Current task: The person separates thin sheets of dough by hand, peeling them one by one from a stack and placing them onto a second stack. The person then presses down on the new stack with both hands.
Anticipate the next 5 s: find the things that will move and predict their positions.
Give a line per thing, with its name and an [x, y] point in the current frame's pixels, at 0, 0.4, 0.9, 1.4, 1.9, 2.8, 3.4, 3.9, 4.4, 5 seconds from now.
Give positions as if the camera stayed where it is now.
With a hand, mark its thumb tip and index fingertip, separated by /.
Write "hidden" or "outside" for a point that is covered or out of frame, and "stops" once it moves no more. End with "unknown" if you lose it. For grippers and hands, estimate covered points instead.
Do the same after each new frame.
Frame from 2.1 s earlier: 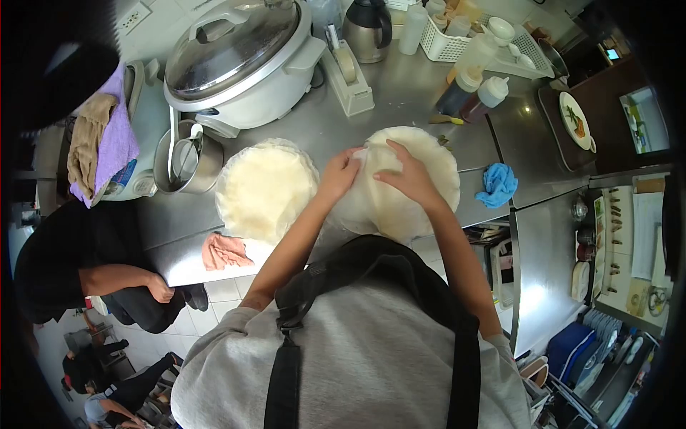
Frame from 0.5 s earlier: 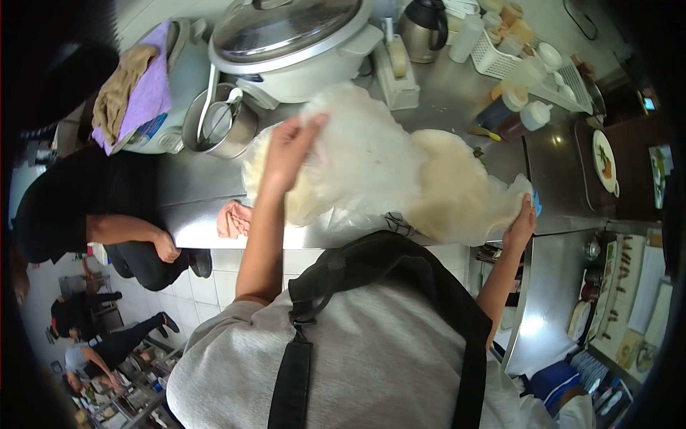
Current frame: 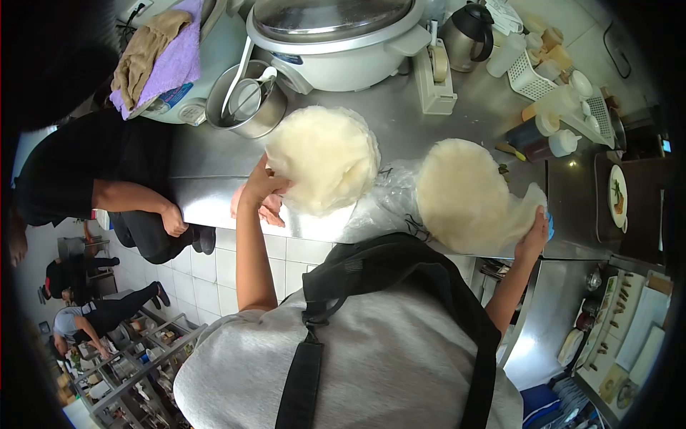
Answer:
thin round translucent dough sheet: [491, 214] [492, 196] [474, 212] [475, 209] [462, 210] [451, 213] [452, 210] [465, 222] [473, 222] [482, 218]
left hand: [293, 182]/[277, 152] [401, 156]/[403, 121] [433, 199]/[440, 200] [438, 215]/[442, 199] [432, 200]/[437, 183] [430, 195]/[431, 185] [441, 179]/[435, 175] [474, 206]/[476, 201] [474, 203]/[469, 203] [477, 208]/[474, 193]
right hand: [540, 208]/[536, 203] [536, 174]/[528, 168] [506, 239]/[522, 232] [441, 227]/[455, 206] [464, 215]/[462, 214] [462, 216]/[463, 216] [470, 211]/[470, 211] [473, 230]/[476, 223] [483, 213]/[478, 218] [481, 205]/[489, 209]

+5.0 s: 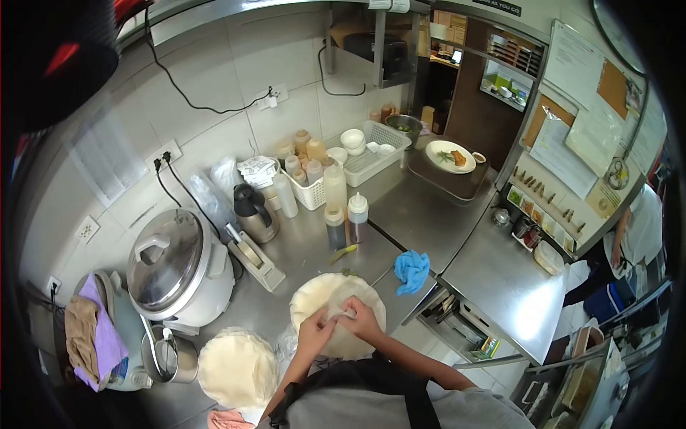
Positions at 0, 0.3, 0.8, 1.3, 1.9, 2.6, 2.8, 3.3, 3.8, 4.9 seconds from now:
left hand: [336, 318]/[330, 310] [336, 322]/[336, 321] [346, 313]/[340, 298] [342, 307]/[336, 299] [335, 311]/[331, 302] [320, 343]/[332, 315] [323, 349]/[335, 328] [348, 353]/[348, 334] [339, 327]/[339, 322] [329, 308]/[333, 309]
right hand: [335, 315]/[344, 310] [343, 315]/[347, 309] [351, 307]/[350, 299] [346, 308]/[351, 305] [347, 313]/[350, 310] [377, 316]/[378, 311] [385, 326]/[386, 323] [361, 336]/[364, 339] [347, 321]/[343, 323] [345, 315]/[350, 326]

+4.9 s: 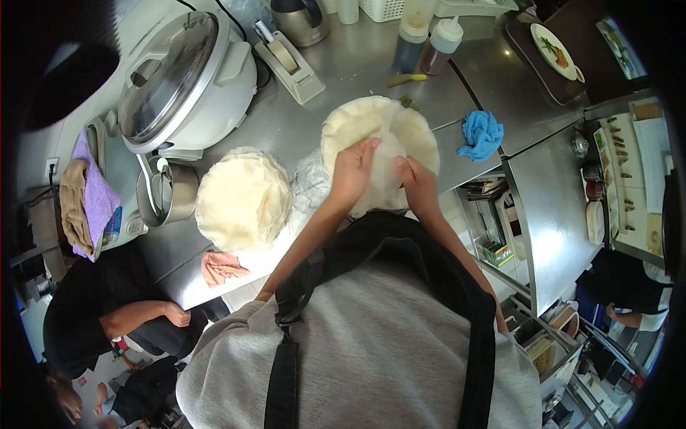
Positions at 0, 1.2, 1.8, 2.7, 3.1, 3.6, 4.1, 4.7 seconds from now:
thin round translucent dough sheet: [384, 172] [369, 182] [373, 169] [372, 174] [372, 173] [377, 171] [380, 174] [384, 173]
left hand: [379, 144]/[382, 146] [342, 156]/[349, 163] [331, 160]/[325, 155] [353, 146]/[350, 140] [350, 140]/[343, 145] [368, 146]/[361, 135] [374, 155]/[372, 145] [373, 149]/[374, 142]
right hand: [398, 160]/[398, 176] [362, 168]/[369, 168] [400, 159]/[407, 147] [359, 150]/[374, 149] [381, 138]/[405, 149] [392, 149]/[392, 142] [385, 146]/[394, 145] [391, 148]/[401, 140]

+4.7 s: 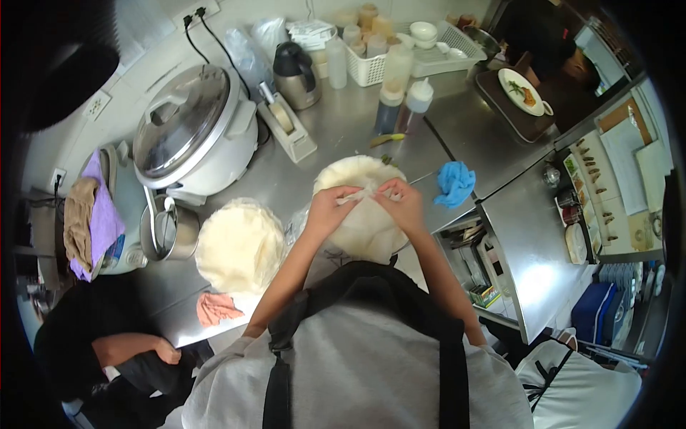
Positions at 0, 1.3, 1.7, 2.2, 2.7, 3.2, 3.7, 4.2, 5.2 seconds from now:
thin round translucent dough sheet: [367, 221] [348, 210] [340, 213] [328, 203] [242, 246] [218, 258] [227, 252] [227, 252] hidden
thin round translucent dough sheet: hidden [397, 203] [422, 211] [458, 206] [415, 191] [357, 193] [373, 176] [264, 223] [234, 252]
left hand: [357, 200]/[358, 194] [327, 192]/[329, 194] [299, 186]/[304, 192] [307, 177]/[315, 176] [216, 264]/[209, 259] [221, 262]/[200, 251] [260, 250]/[247, 229] [258, 273]/[252, 260] [257, 285]/[255, 270]
right hand: [373, 199]/[381, 192] [407, 186]/[410, 193] [454, 184]/[453, 191] [488, 185]/[483, 184] [429, 153]/[429, 152] [369, 152]/[371, 150] [399, 146]/[400, 148] [250, 177]/[247, 176] [257, 235]/[255, 220]

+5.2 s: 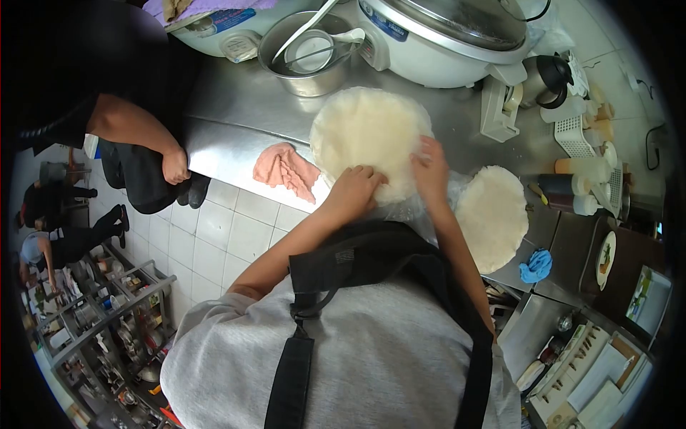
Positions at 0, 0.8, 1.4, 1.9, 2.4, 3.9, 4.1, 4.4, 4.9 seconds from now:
left hand: [369, 196]/[382, 183] [351, 197]/[363, 194] [373, 148]/[360, 116] [378, 158]/[359, 120] [387, 196]/[369, 147] [378, 116]/[378, 91] [379, 117]/[378, 91] [357, 126]/[347, 100] [363, 196]/[370, 168]
right hand: [412, 155]/[421, 141] [395, 169]/[396, 150] [374, 139]/[385, 115] [384, 146]/[399, 116] [380, 168]/[402, 135] [383, 122]/[387, 96] [384, 121]/[388, 96] [397, 125]/[408, 102] [396, 180]/[393, 156]

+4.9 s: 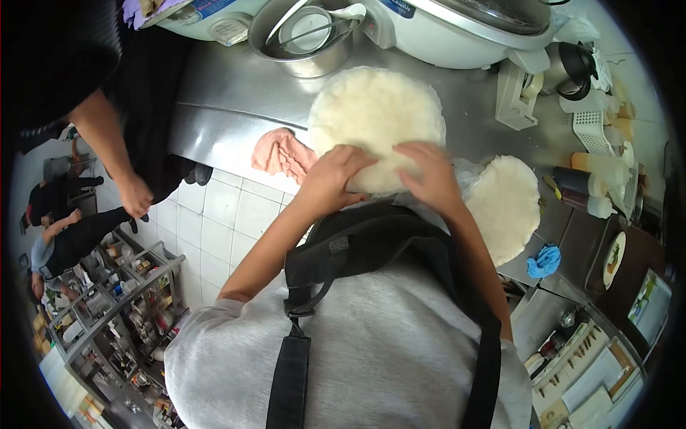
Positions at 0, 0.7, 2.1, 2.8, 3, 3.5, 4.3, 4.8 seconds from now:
left hand: [365, 187]/[373, 158] [358, 188]/[364, 173] [381, 152]/[368, 117] [482, 177]/[484, 175] [479, 167]/[478, 161] [487, 207]/[498, 184] [501, 216]/[515, 190] [502, 213]/[516, 189]
right hand: [401, 171]/[399, 145] [403, 179]/[401, 169] [397, 139]/[416, 110] [468, 207]/[484, 199] [477, 208]/[484, 199] [497, 213]/[495, 208] [542, 236]/[541, 235] [548, 242]/[547, 241]

